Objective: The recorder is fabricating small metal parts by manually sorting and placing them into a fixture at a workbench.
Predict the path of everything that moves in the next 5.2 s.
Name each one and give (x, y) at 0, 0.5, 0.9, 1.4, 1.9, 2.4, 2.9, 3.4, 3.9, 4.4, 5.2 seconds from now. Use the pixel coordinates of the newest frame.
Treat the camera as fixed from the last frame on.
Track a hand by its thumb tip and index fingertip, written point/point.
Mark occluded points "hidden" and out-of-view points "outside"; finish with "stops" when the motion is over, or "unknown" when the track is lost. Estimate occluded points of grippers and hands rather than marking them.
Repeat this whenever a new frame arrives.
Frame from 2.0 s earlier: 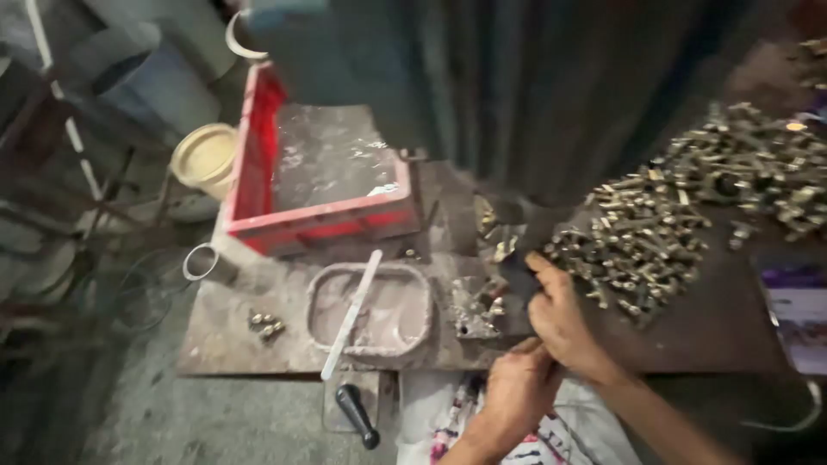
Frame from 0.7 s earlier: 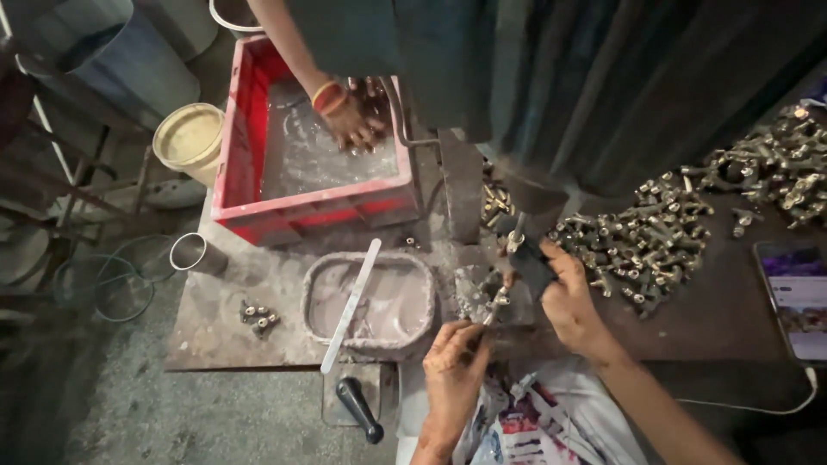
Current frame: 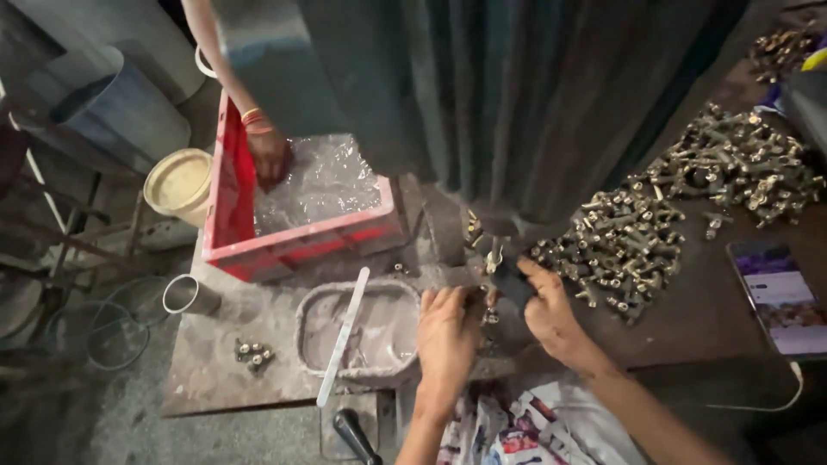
black holding fixture: (512, 280) (509, 277) (504, 283) (499, 335) (512, 293) (499, 286) (510, 272) (513, 253) (513, 262) (505, 277) (507, 273)
brass tee fitting: (481, 297) (456, 325) (464, 346) (474, 373) (491, 266) (480, 270) (484, 259) (488, 247) (493, 250) (483, 260) (491, 251)
left hand: (481, 305)/(479, 294) (459, 336)/(445, 314) (471, 301)/(475, 278) (457, 369)/(462, 355) (497, 287)/(485, 264) (495, 327)/(495, 314) (577, 328)/(569, 317) (528, 327)/(508, 274) (566, 233)/(571, 211) (578, 361)/(577, 342) (375, 348)/(378, 333)
right hand: (516, 291)/(492, 277) (517, 288)/(492, 282) (522, 294)/(508, 266) (545, 356)/(512, 330) (517, 302)/(499, 279) (513, 297)/(503, 269) (524, 281)/(507, 249) (526, 265)/(507, 236) (520, 271)/(518, 239) (517, 291)/(483, 266) (517, 292)/(515, 260)

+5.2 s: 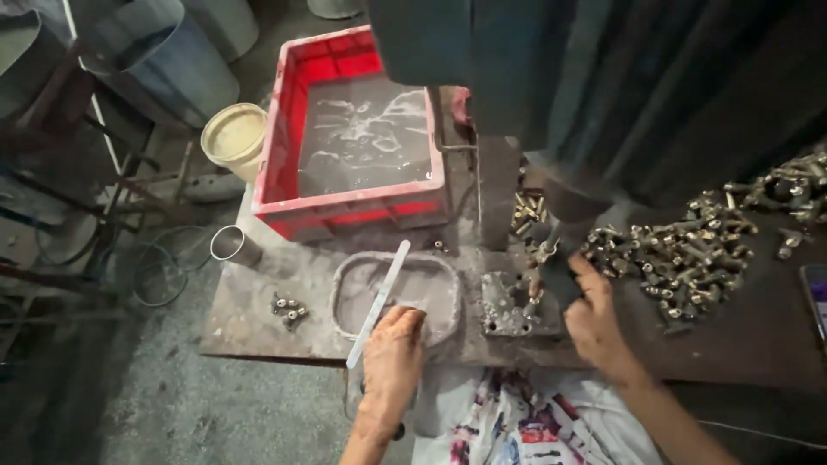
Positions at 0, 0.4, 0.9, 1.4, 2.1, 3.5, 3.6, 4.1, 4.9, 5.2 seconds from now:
black holding fixture: (561, 275) (565, 279) (565, 277) (556, 273) (554, 277) (563, 284) (564, 284) (561, 287) (557, 301) (559, 285)
brass tee fitting: hidden (437, 332) (526, 324) hidden hidden (497, 321) (494, 324) hidden hidden (545, 257)
left hand: (416, 331)/(421, 316) (435, 332)/(436, 323) (514, 341)/(512, 328) (333, 351)/(305, 340) (276, 373)/(240, 346) (499, 335)/(490, 315) (500, 338)/(488, 316) (528, 296)/(537, 269) (466, 304)/(468, 272) (554, 276)/(546, 250)
right hand: (570, 296)/(571, 263) (571, 294)/(553, 280) (575, 310)/(565, 268) (568, 299)/(566, 274) (556, 283)/(538, 265) (571, 304)/(555, 270) (572, 306)/(549, 274) (578, 299)/(565, 267) (582, 324)/(555, 292) (574, 306)/(573, 271)

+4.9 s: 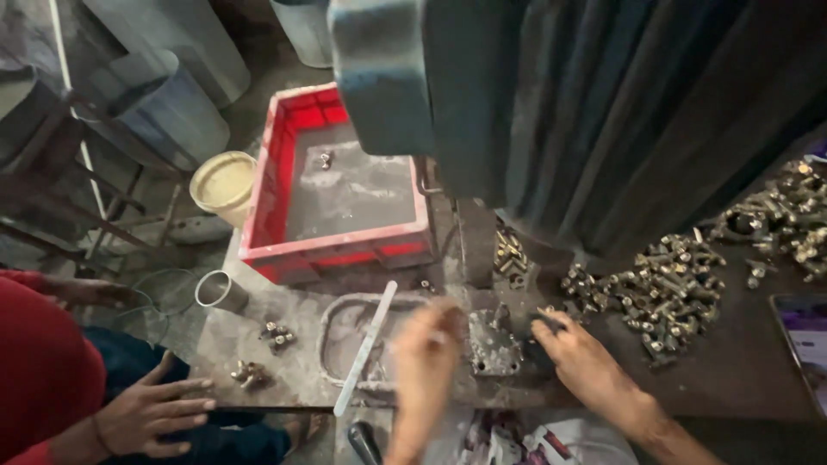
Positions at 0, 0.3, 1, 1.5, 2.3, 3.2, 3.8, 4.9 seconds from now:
black holding fixture: (540, 331) (541, 315) (539, 312) (545, 316) (546, 304) (548, 301) (541, 307) (528, 314)
brass tee fitting: (252, 377) (252, 377) (252, 377) (246, 386) (507, 341) (520, 338) (511, 342) (455, 372)
left hand: (450, 338)/(451, 306) (532, 307)/(522, 282) (319, 378)/(309, 348) (251, 393)/(241, 384) (522, 377)/(524, 343) (494, 349)/(493, 320) (525, 373)/(522, 359) (456, 386)/(456, 376)
right hand: (566, 352)/(538, 322) (558, 335)/(554, 301) (552, 333)/(546, 301) (544, 323)/(525, 313) (546, 312)/(515, 295) (541, 311)/(517, 295) (537, 315)/(519, 302) (536, 333)/(509, 305)

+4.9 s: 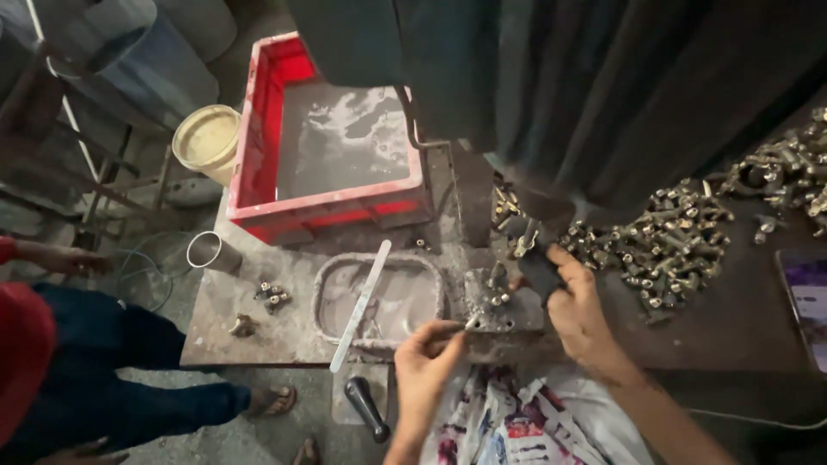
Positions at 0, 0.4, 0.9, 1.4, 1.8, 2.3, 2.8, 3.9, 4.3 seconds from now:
black holding fixture: (539, 269) (540, 270) (542, 267) (543, 270) (547, 276) (541, 292) (525, 296) (544, 266) (549, 269)
brass tee fitting: (525, 242) (526, 244) (528, 241) (529, 244) (532, 250) (522, 272) hidden hidden hidden
brass tee fitting: (463, 327) (493, 307) (492, 274) (477, 304) (477, 312) hidden hidden (531, 240) (534, 243)
left hand: (463, 341)/(463, 331) (488, 330)/(485, 315) (493, 278)/(488, 264) (479, 315)/(469, 294) (482, 324)/(467, 299) (480, 292)/(497, 260) (394, 271)/(400, 259) (268, 342)/(255, 331) (237, 330)/(224, 323)
right hand: (547, 288)/(519, 260) (547, 289)/(521, 260) (555, 287)/(550, 252) (556, 290)/(551, 258) (555, 294)/(537, 265) (564, 309)/(549, 275) (560, 327)/(530, 307) (558, 288)/(545, 265) (560, 291)/(566, 259)

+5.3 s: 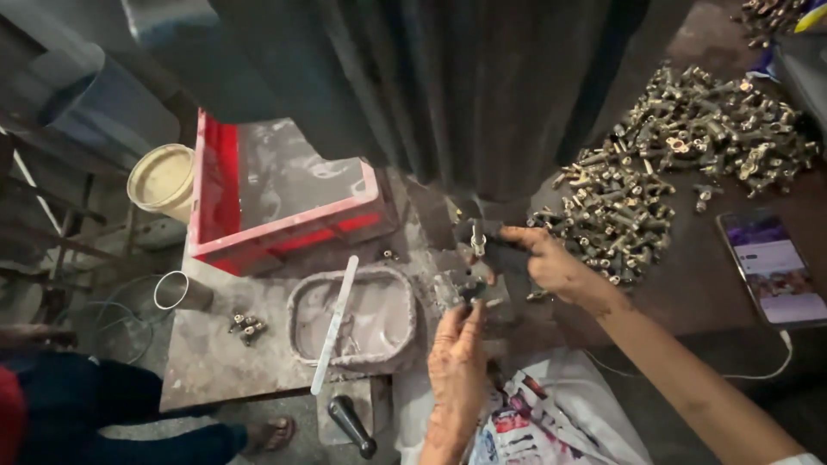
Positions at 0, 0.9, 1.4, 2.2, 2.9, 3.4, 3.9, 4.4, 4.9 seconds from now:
black holding fixture: (504, 252) (498, 269) (500, 266) (499, 269) (500, 271) (496, 271) (507, 288) (476, 299) (494, 291)
brass tee fitting: (477, 240) (484, 241) (485, 244) (483, 248) (484, 250) (481, 250) (488, 274) (266, 342) (275, 371)
brass tee fitting: (473, 296) (415, 325) (384, 340) (457, 315) (444, 312) (435, 309) (443, 302) (451, 295) (459, 288)
left hand: (472, 335)/(476, 302) (414, 336)/(416, 317) (395, 346)/(394, 337) (463, 336)/(457, 318) (457, 295)/(461, 276) (446, 323)/(431, 299) (444, 288)/(454, 262) (261, 345)/(248, 335) (451, 305)/(436, 282)
right hand: (501, 264)/(481, 257) (518, 288)/(514, 261) (507, 287)/(485, 261) (506, 289)/(484, 263) (514, 288)/(504, 257) (514, 285)/(490, 264) (529, 300)/(514, 273) (506, 326)/(479, 309) (513, 315)/(501, 276)

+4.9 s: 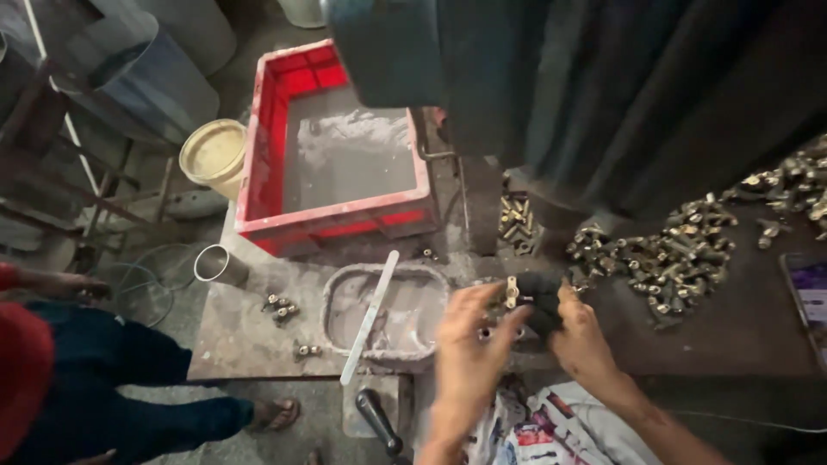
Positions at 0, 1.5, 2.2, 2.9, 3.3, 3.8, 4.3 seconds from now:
black holding fixture: (539, 300) (543, 281) (550, 275) (544, 277) (540, 290) (550, 284) (550, 283)
brass tee fitting: (512, 292) (528, 255) (529, 261) (523, 263) (517, 263) (536, 258) (532, 258)
brass tee fitting: hidden hidden hidden hidden hidden (498, 312) (485, 333)
left hand: (508, 309)/(495, 283) (534, 372)/(536, 348) outside outside/(810, 272) (547, 383)/(552, 348) (514, 313)/(510, 295) (491, 346)/(477, 324)
right hand: (556, 326)/(547, 285) (553, 297)/(534, 273) (571, 299)/(546, 258) (565, 299)/(543, 260) (550, 308)/(545, 276) (568, 303)/(563, 265) (562, 303)/(533, 280)

